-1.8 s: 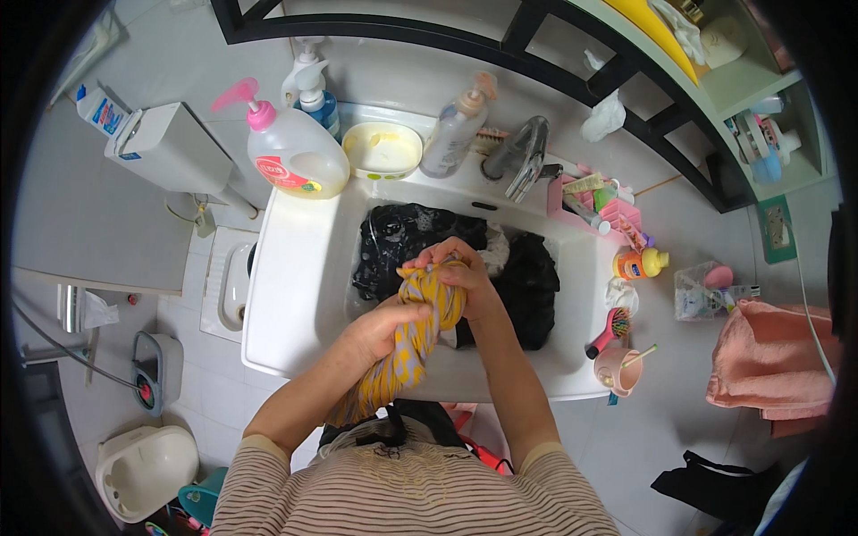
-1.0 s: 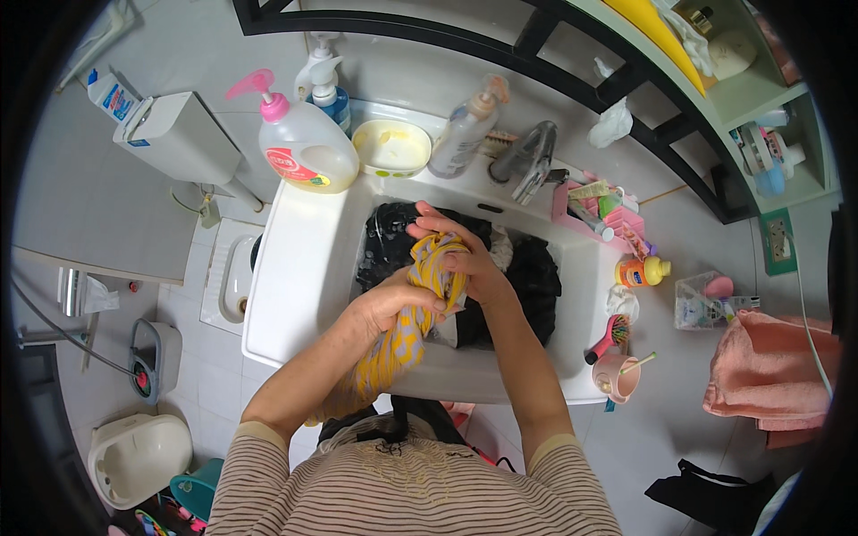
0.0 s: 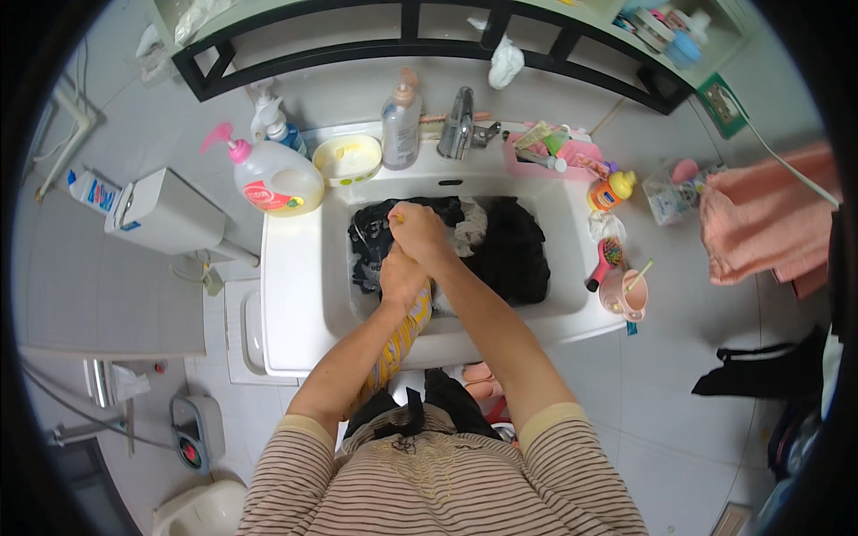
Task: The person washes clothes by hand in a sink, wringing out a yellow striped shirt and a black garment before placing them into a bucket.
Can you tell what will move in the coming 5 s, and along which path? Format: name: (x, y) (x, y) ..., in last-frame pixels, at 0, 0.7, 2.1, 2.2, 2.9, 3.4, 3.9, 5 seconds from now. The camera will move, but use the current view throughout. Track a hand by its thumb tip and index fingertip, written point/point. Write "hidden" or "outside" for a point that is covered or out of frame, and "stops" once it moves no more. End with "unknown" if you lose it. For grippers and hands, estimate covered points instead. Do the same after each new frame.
yellow striped shirt: (406, 326) (381, 309) (371, 236) (366, 241) (486, 451) (489, 487) (494, 453) hidden
wet black garment: (375, 236) (375, 236) (375, 236) (375, 236) (375, 236) (375, 236) (375, 236) (404, 236)
left hand: (433, 253)/(411, 244) (381, 249)/(376, 243) (449, 317)/(450, 302) (448, 320)/(449, 303) (496, 434)/(506, 419) (495, 482)/(499, 467) (457, 453)/(453, 443) (404, 279)/(397, 247)
right hand: (393, 222)/(394, 216) (358, 369)/(347, 362) (364, 231)/(383, 219) (359, 247)/(381, 233) (542, 464)/(541, 454) (514, 493)/(510, 495) (487, 470)/(500, 470) (432, 289)/(451, 257)

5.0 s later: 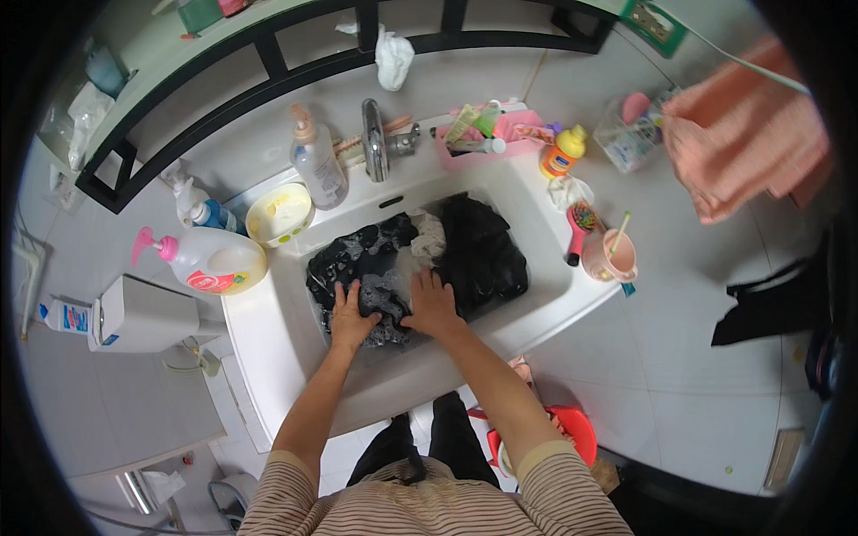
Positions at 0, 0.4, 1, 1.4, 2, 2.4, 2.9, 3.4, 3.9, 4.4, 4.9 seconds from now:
wet black garment: (362, 272) (375, 292) (380, 287) (375, 262) (395, 281) (408, 276) (420, 279) (387, 272) (366, 293) (372, 272) (412, 249)
left hand: (378, 314)/(361, 283) (356, 311)/(355, 300) (323, 277)/(316, 283) (413, 267)/(403, 271) (386, 269)/(367, 267) (400, 267)/(388, 267) (414, 265)/(404, 268) (335, 290)/(329, 300) (356, 310)/(351, 300) (324, 282)/(315, 257) (449, 270)/(443, 251)
right hand: (408, 315)/(418, 276) (422, 292)/(417, 271) (420, 263)/(417, 270) (411, 251)/(391, 270) (410, 268)/(406, 278) (413, 275)/(407, 274) (423, 253)/(411, 271) (393, 247)/(393, 246) (352, 293)/(352, 271) (416, 261)/(409, 258) (444, 263)/(434, 258)

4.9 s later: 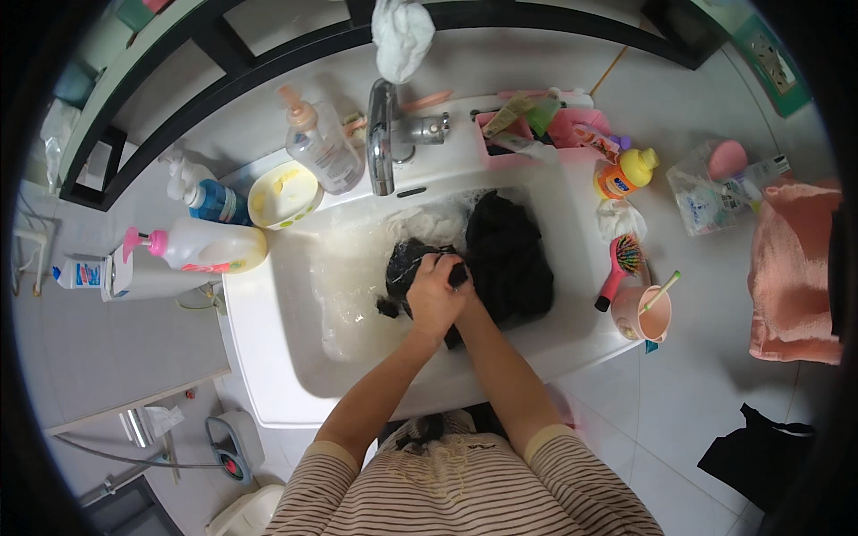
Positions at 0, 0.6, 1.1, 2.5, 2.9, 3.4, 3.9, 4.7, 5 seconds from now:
wet black garment: (409, 272) (331, 264) stops
white garment: (429, 228) (408, 240) (421, 280) (369, 252) (384, 273) (355, 283) (357, 277) (364, 277) (369, 272)
left hand: (459, 279)/(455, 257) (432, 291)/(405, 247) (378, 288)/(374, 278) (372, 271)/(358, 251) (361, 286)/(356, 281) (332, 308)/(317, 298) (397, 328)/(368, 297) (400, 318)/(376, 286) (408, 314)/(370, 284)
right hand: (459, 261)/(447, 255) (417, 251)/(427, 220) (466, 258)/(461, 243) (379, 246)/(386, 235) (432, 229)/(439, 232) (373, 242)/(376, 234) (359, 292)/(363, 271) (363, 319)/(366, 310) (353, 256)/(362, 241)

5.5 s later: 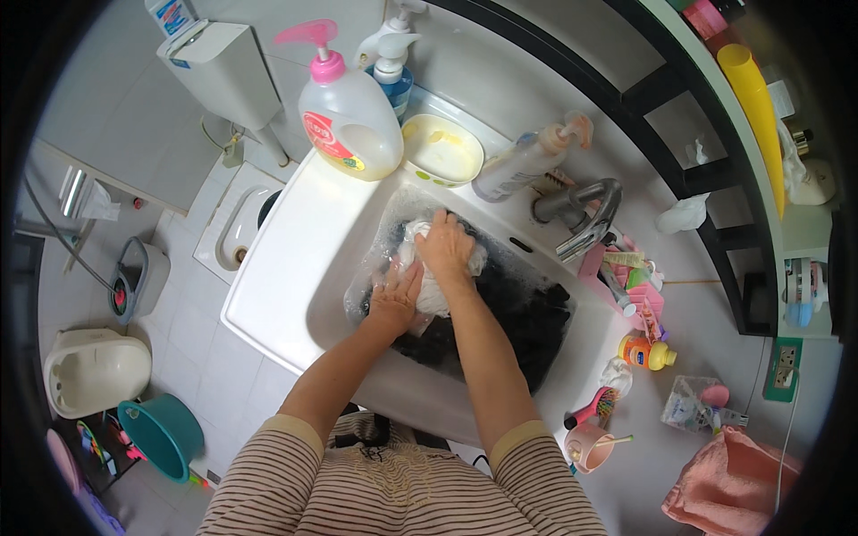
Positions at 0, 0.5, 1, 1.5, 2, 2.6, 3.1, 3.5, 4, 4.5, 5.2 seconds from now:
white garment: (429, 272) (431, 279) (438, 284) (439, 280) (441, 279) (440, 274) (483, 295) (456, 287) (509, 308) (500, 303) (591, 365)
left hand: (426, 318)/(418, 271) (426, 324)/(422, 282) (436, 326)/(433, 278) (432, 327)/(436, 282) (440, 325)/(435, 279) (428, 315)/(435, 278) (416, 296)/(417, 298) (486, 351)/(498, 344) (449, 299)/(445, 292) (455, 281)/(447, 281) (668, 354)/(653, 341)
right hand: (422, 237)/(437, 226) (428, 267)/(437, 256) (430, 254)/(439, 246) (435, 255)/(445, 245) (434, 256)/(445, 245) (455, 259)/(466, 256) (573, 295)/(572, 288) (523, 298)/(546, 287) (467, 297)/(472, 287) (480, 278)/(481, 278) (641, 325)/(626, 320)

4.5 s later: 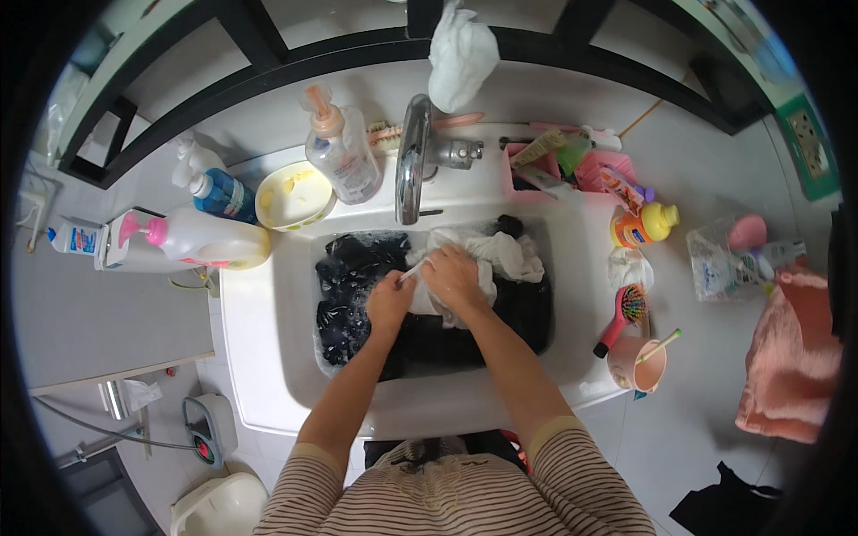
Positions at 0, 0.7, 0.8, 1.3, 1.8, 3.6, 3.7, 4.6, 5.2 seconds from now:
wet black garment: (349, 292) (347, 283) (347, 282) (346, 277) (337, 273) (349, 281) (350, 272) (362, 325) (349, 255)
large black garment: (499, 326) (499, 326) (499, 326) (406, 313) (410, 319) (419, 317) (415, 319) (426, 326) (425, 313)
white garment: (466, 271) (440, 307) (451, 303) (506, 276) stops
left hand: (412, 279)/(407, 283) (503, 303)/(465, 296) (479, 276)/(447, 278) (395, 307)/(381, 272) (396, 270)/(386, 254) (358, 289)/(336, 280) (361, 285)/(336, 275) (411, 270)/(399, 271) (360, 259)/(341, 248)
right hand: (429, 263)/(433, 261) (507, 252)/(497, 252) (488, 249)/(485, 249) (405, 304)/(412, 268) (416, 268)/(423, 255) (402, 254)/(414, 232) (389, 256)/(403, 232) (425, 251)/(413, 256) (429, 266)/(434, 258)

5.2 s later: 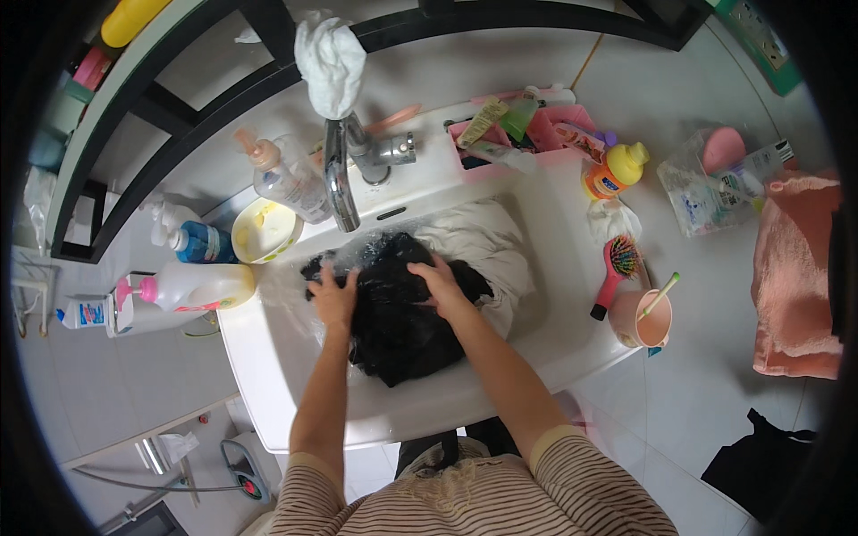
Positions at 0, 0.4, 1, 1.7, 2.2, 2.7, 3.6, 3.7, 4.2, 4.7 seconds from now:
wet black garment: (328, 271) (354, 305) stops
large black garment: (402, 311) (427, 310) (441, 311) (420, 322) (400, 350) stops
white garment: (485, 255) (485, 255) (465, 257) (443, 252) (449, 248) (461, 262) (411, 276) (398, 295) (409, 290) (416, 280)
left hand: (344, 272)/(325, 266) (427, 273)/(417, 278) (444, 323)/(431, 284) (450, 343)/(437, 320) (421, 232)/(409, 228) (431, 228)/(424, 232) (371, 278)/(366, 285) (371, 314)/(353, 299) (415, 297)/(401, 282) (397, 292)/(391, 278)
right hand: (409, 264)/(415, 255) (423, 259)/(418, 255) (448, 237)/(459, 227) (436, 236)/(450, 230) (473, 229)/(471, 229) (478, 233)/(473, 225) (446, 290)/(446, 277) (436, 312)/(435, 297) (413, 291)/(411, 281) (433, 278)/(435, 262)

